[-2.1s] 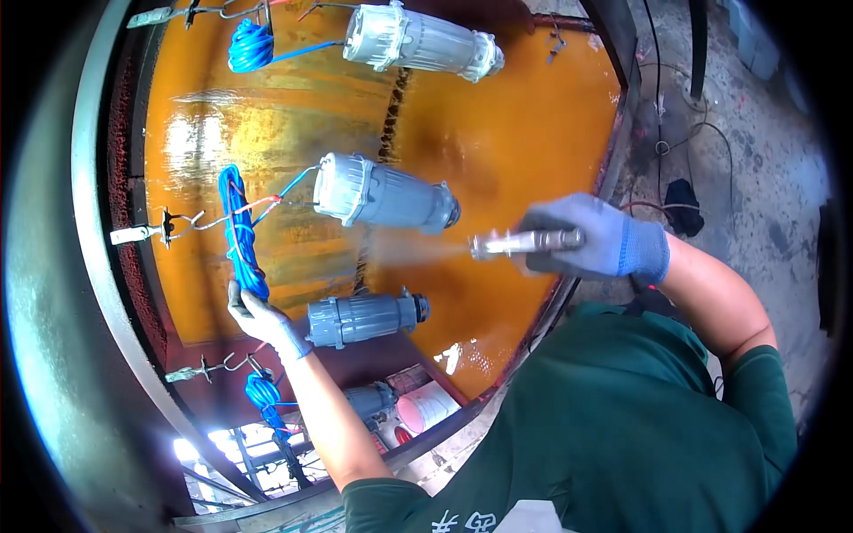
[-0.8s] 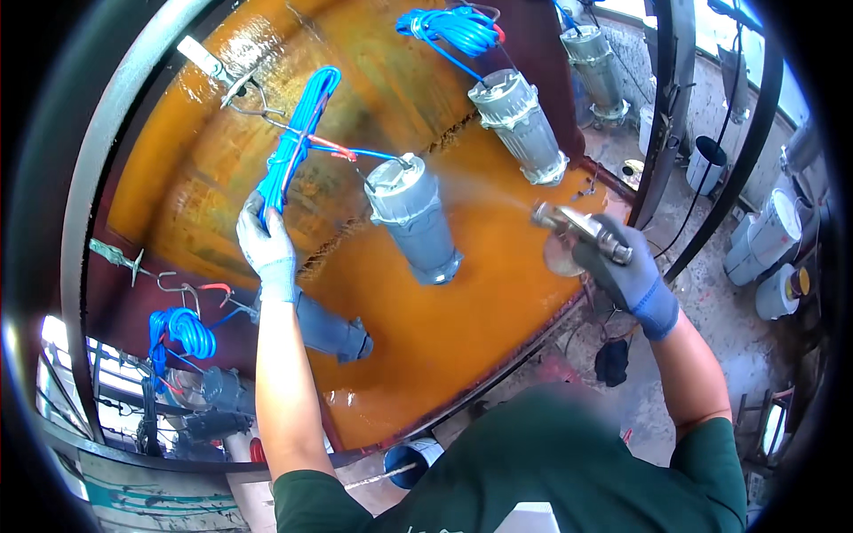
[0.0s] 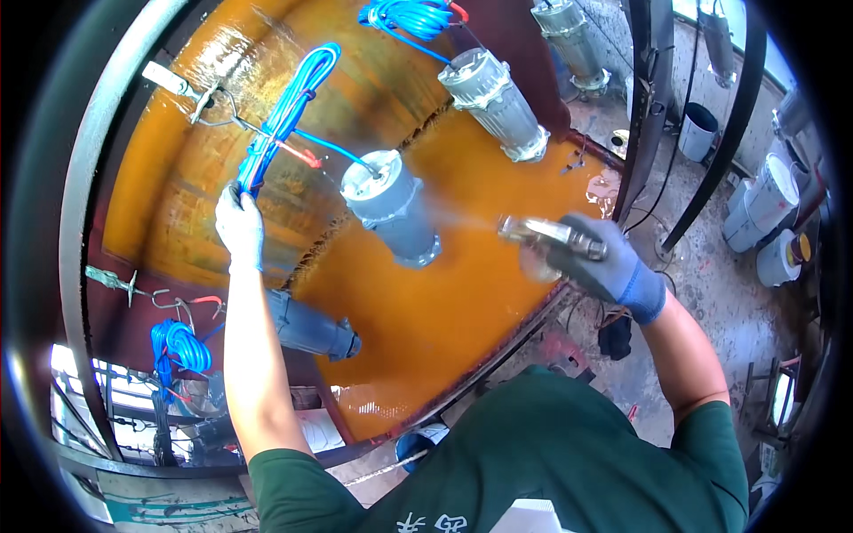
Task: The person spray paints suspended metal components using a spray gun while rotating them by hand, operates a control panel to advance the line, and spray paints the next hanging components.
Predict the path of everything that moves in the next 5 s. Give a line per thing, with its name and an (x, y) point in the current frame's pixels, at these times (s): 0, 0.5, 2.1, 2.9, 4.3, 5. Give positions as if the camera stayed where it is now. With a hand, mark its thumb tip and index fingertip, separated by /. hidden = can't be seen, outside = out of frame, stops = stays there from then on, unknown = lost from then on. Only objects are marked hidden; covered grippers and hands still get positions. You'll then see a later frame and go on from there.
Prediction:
metal spray gun: (549, 237) (550, 240) (468, 145) (457, 143) (459, 160) (461, 175)
grey cylindrical metal pump: (392, 209) (367, 233) (367, 233) (367, 233) (364, 226) (356, 237)
coiled blue pump cable: (287, 120) (303, 114) (303, 114) (303, 114) (310, 105) (327, 128)
left hand: (243, 193)/(236, 182) (361, 331)/(367, 329) (459, 440)/(455, 436) (414, 389)/(418, 388) (320, 88)/(318, 85) (316, 107)/(318, 102)
right hand: (550, 263)/(554, 250) (552, 262)/(553, 251) (474, 167)/(476, 156) (464, 160)/(474, 153) (470, 199)/(483, 187) (469, 203)/(475, 194)

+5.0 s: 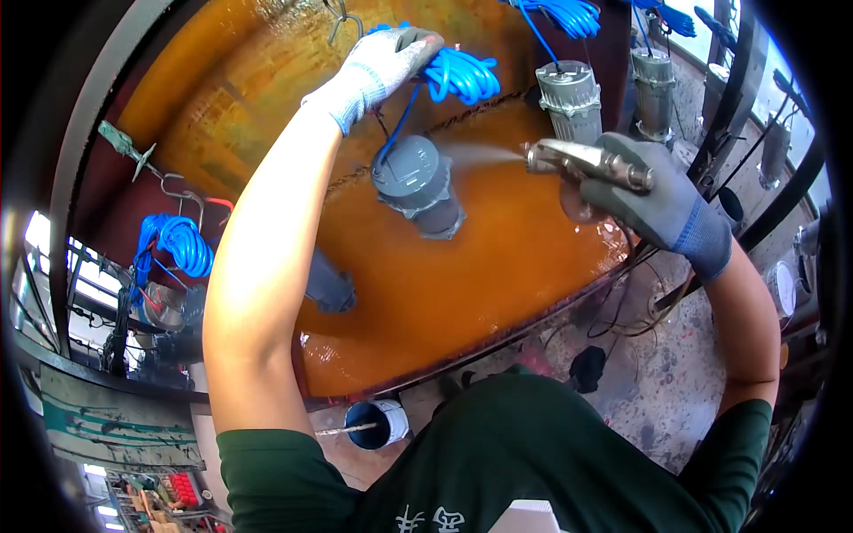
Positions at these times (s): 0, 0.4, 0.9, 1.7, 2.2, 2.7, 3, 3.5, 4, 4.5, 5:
metal spray gun: (584, 165) (584, 184) (573, 156) (503, 115) (480, 184) (469, 231) (544, 205) (574, 110) (545, 133) (582, 88) (592, 146)
grey cylindrical metal pump: (418, 187) (415, 189) (419, 184) (410, 173) (366, 193) (358, 193) (377, 186) (406, 181) (440, 170) (453, 149) (447, 178)
coiled blue pump cable: (443, 69) (408, 86) (379, 94) (384, 85) (376, 89) (379, 92) (399, 73) (388, 88) (386, 101) (355, 102) (345, 70)
left hand: (440, 45)/(432, 44) (413, 58)/(414, 58) (357, 92)/(363, 72) (308, 98)/(309, 113) (315, 103)/(327, 100) (313, 96)/(318, 91) (319, 84)/(320, 72) (349, 63)/(343, 70) (339, 73)/(345, 75) (337, 63)/(335, 53) (291, 113)/(304, 92)
right hand: (585, 191)/(587, 186) (583, 207)/(580, 196) (568, 181)/(560, 168) (503, 139)/(520, 124) (478, 210)/(491, 203) (469, 258)/(488, 245) (543, 225)/(539, 208) (572, 142)/(569, 119) (542, 154)/(550, 150) (582, 112)/(593, 103) (593, 169)/(595, 163)

